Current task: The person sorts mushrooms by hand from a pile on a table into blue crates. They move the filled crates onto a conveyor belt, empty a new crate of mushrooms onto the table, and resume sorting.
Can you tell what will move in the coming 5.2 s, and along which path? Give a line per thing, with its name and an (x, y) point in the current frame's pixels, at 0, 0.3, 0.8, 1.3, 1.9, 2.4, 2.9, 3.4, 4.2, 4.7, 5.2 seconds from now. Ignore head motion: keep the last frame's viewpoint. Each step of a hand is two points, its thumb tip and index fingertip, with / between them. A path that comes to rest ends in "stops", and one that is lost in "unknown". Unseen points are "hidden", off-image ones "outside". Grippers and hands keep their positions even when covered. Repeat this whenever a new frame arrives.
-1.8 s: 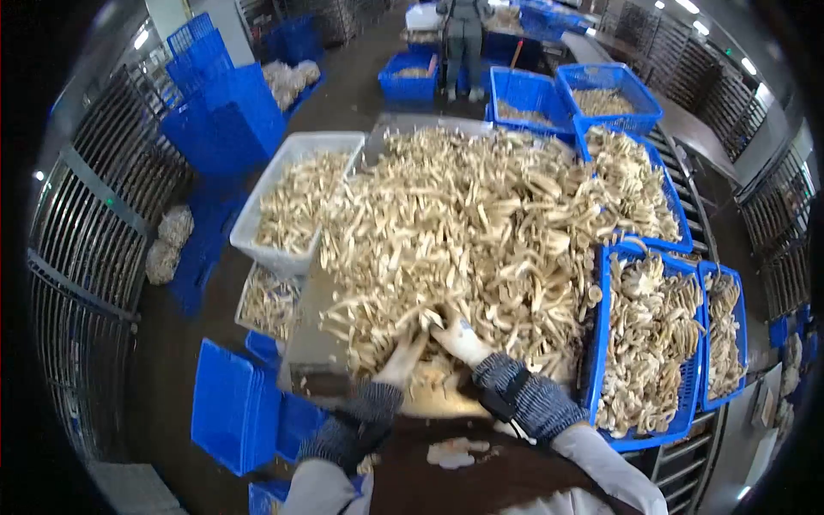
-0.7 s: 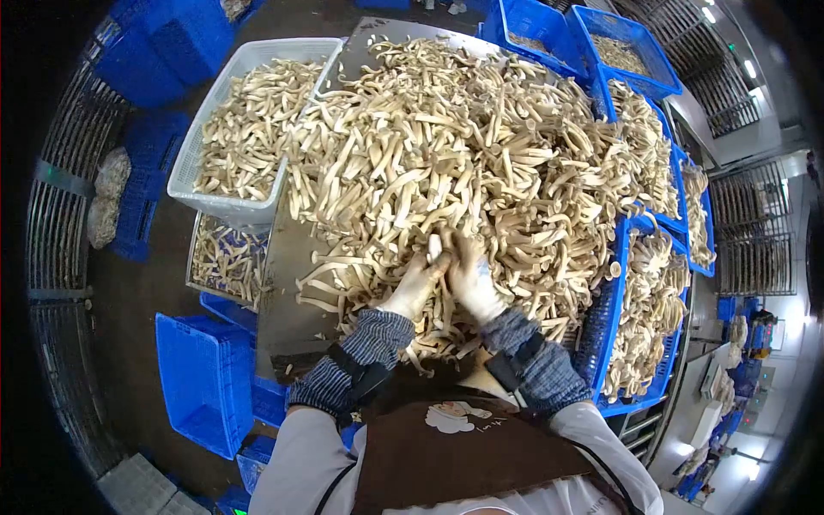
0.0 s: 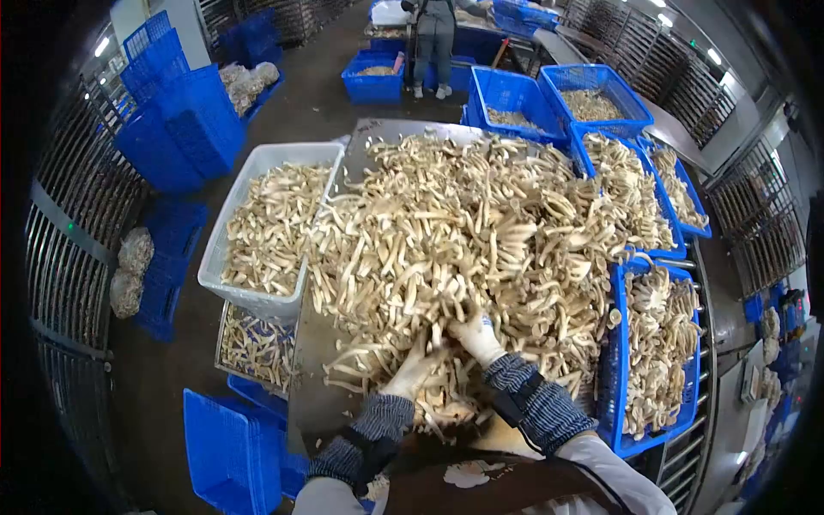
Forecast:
cluster of long-stemmed mushrooms: (518, 236) (518, 236) (518, 236) (518, 236) (506, 229) (510, 310) (453, 381) (432, 373) (450, 363) (445, 357) (450, 367)
left hand: (447, 346)/(422, 329) (422, 355)/(414, 343) (388, 334)/(373, 328) (322, 367)/(328, 368) (335, 491)/(329, 491) (467, 377)/(454, 351) (463, 400)/(462, 385) (432, 389)/(419, 376) (456, 398)/(442, 362) (436, 395)/(427, 383) (451, 379)/(453, 375)
right hand: (449, 321)/(463, 293) (517, 363)/(526, 350) (464, 333)/(446, 328) (466, 373)/(466, 350) (495, 267)/(510, 251) (509, 330)/(520, 308) (466, 395)/(480, 359) (468, 392)/(468, 380) (455, 381)/(475, 362) (466, 384)/(464, 396) (476, 379)/(475, 376)

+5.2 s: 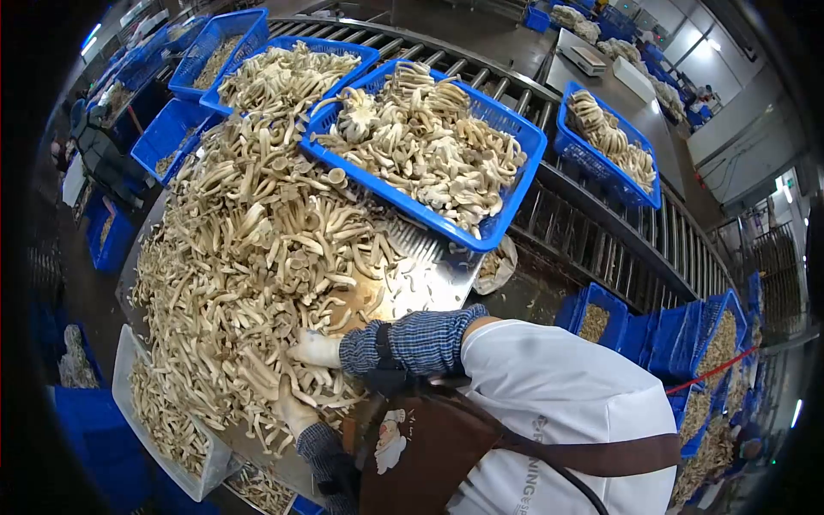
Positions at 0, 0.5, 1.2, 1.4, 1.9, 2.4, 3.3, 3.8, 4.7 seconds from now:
cluster of long-stemmed mushrooms: (270, 371) (269, 397) (253, 403) (265, 391) hidden hidden hidden hidden hidden
cluster of long-stemmed mushrooms: hidden hidden hidden hidden hidden hidden (228, 222) (229, 209) (251, 368)
left hand: (282, 375)/(285, 368) (285, 390)/(279, 398) (263, 390)/(249, 395) (281, 389)/(260, 395) (290, 370)/(289, 363) (247, 366)/(239, 366) (265, 402)/(268, 398) (427, 491)/(420, 487) (268, 389)/(255, 380)
right hand: (296, 353)/(301, 348) (282, 321)/(288, 310) (316, 348)/(316, 318) (317, 347)/(315, 322) (312, 332)/(313, 319) (311, 335)/(303, 304) (239, 252)/(236, 223) (240, 225)/(228, 191) (270, 362)/(265, 332)

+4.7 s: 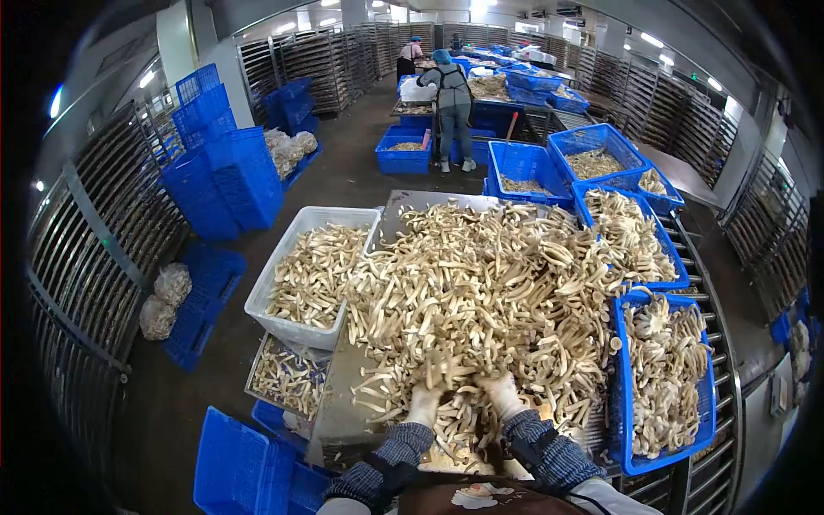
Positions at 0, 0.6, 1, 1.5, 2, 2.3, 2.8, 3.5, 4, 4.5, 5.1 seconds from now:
cluster of long-stemmed mushrooms: (456, 366) (461, 374) (456, 377) (462, 379) (462, 384) (465, 378) hidden hidden hidden hidden hidden
left hand: (450, 388)/(445, 373) (467, 392)/(467, 384) (441, 375)/(443, 365) (475, 392)/(469, 385) (466, 400)/(465, 385) (468, 394)/(458, 381) (452, 392)/(446, 371) (386, 306)/(362, 306) (377, 319)/(371, 312) (488, 306)/(474, 288) (530, 280)/(515, 264)
right hand: (473, 381)/(487, 364) (474, 387)/(474, 372) (483, 391)/(486, 378) (492, 367)/(488, 373) (475, 390)/(486, 380) (475, 376)/(488, 362) (466, 321)/(479, 306) (468, 290)/(487, 289) (474, 308)/(481, 299) (535, 326)/(541, 309) (516, 396)/(516, 391)

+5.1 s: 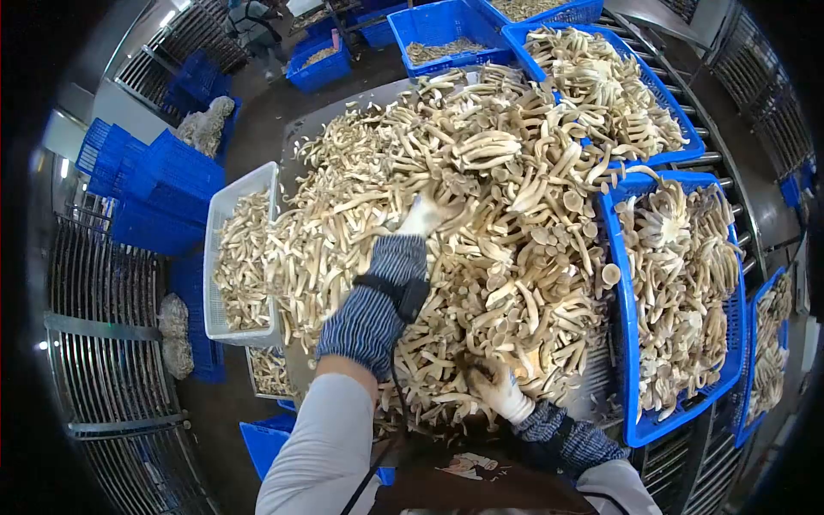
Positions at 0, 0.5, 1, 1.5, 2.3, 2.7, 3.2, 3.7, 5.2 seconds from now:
bunch of beige mushrooms: (456, 191) (380, 335) (369, 374) (381, 373) (368, 380) (371, 380) hidden hidden hidden
left hand: (457, 200)/(434, 175) (386, 359)/(375, 334) (368, 389)/(377, 371) (385, 387)/(387, 368) (386, 395)/(386, 379) (375, 407)/(364, 385) (366, 399)/(357, 368) (315, 377)/(322, 365) (351, 350)/(339, 336)
right hand: (473, 374)/(473, 364) (403, 348)/(406, 332) (393, 384)/(391, 367) (405, 388)/(427, 359) (402, 394)/(408, 379) (400, 388)/(407, 367) (390, 389)/(400, 356) (367, 446)/(359, 429) (410, 370)/(407, 347)

